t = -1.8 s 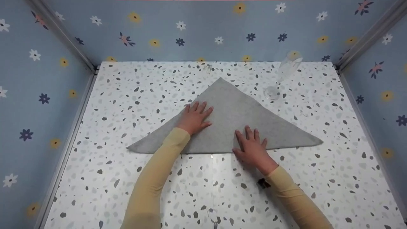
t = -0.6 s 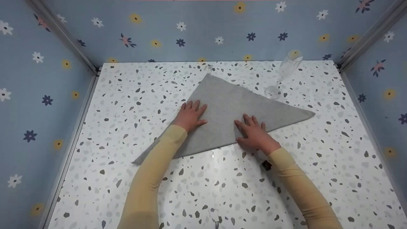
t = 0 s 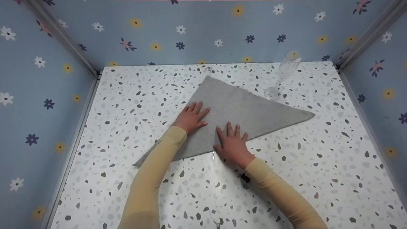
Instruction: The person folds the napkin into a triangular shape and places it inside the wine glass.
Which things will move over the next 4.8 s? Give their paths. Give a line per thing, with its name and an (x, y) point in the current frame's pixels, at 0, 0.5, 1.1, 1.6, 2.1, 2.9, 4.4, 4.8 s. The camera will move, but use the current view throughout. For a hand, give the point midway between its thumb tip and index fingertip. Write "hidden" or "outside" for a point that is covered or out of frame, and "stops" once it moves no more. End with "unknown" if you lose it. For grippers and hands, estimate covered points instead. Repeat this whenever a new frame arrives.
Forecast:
left hand: (203, 113) (202, 115) (199, 116) (198, 114) (200, 108) (200, 109) (195, 108) (195, 108)
right hand: (211, 133) (212, 133) (216, 129) (217, 128) unknown

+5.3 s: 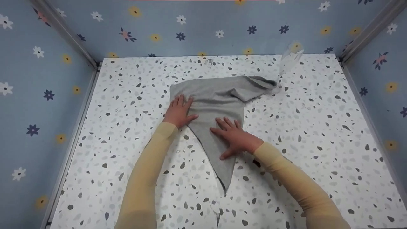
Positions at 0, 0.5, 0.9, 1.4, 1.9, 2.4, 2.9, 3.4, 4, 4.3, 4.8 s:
gray cloth napkin: (219, 114) (217, 114) (216, 115) (216, 114) (214, 115) (208, 115) (207, 116) (208, 116) (209, 117) stops
left hand: (191, 104) (188, 110) (190, 97) (195, 95) (191, 95) (183, 101) (182, 105) (186, 98) (187, 98) (184, 101) (183, 114)
right hand: (211, 141) (217, 138) (210, 137) (207, 138) (209, 139) (219, 140) (225, 136) (213, 141) (215, 141) (222, 142) (238, 133)

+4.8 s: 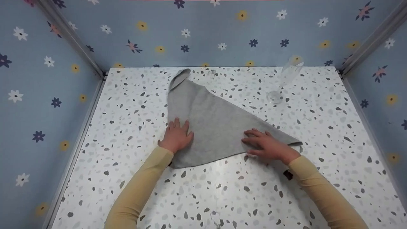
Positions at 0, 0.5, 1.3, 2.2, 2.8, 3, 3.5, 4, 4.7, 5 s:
gray cloth napkin: (212, 128) (214, 128) (214, 128) (216, 129) (223, 130) (225, 131) stops
left hand: (185, 123) (188, 127) (182, 115) (184, 120) (193, 132) (196, 135) (200, 141) (198, 136) (174, 122) (173, 120)
right hand: (239, 143) (240, 141) (228, 142) (233, 141) (248, 133) (252, 131) (255, 129) stops

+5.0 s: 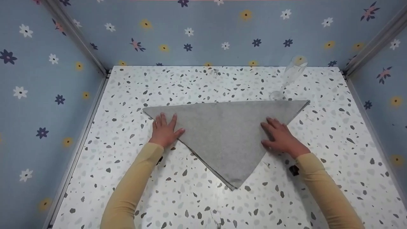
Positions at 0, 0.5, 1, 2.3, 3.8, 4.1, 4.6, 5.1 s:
left hand: (175, 119) (173, 117) (173, 116) (178, 120) (210, 157) (203, 151) (202, 149) (206, 158)
right hand: (257, 129) (257, 130) (258, 132) (262, 123) (235, 164) (241, 152) stops

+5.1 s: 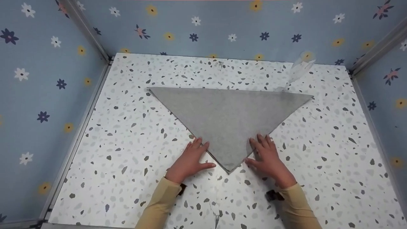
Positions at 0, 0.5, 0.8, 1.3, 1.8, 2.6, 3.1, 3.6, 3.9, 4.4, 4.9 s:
left hand: (207, 151) (210, 151) (218, 154) (223, 160) stops
right hand: (244, 146) (243, 152) (238, 155) (228, 161) (228, 160) stops

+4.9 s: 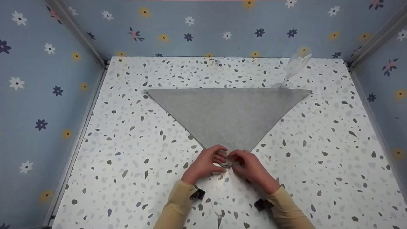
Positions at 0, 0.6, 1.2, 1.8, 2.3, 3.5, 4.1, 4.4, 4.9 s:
left hand: (222, 157) (223, 153) (221, 147) (220, 147) (220, 148) (224, 145) (223, 144) stops
right hand: (225, 158) (227, 154) (231, 153) (230, 150) (230, 149) (231, 145) (229, 147) stops

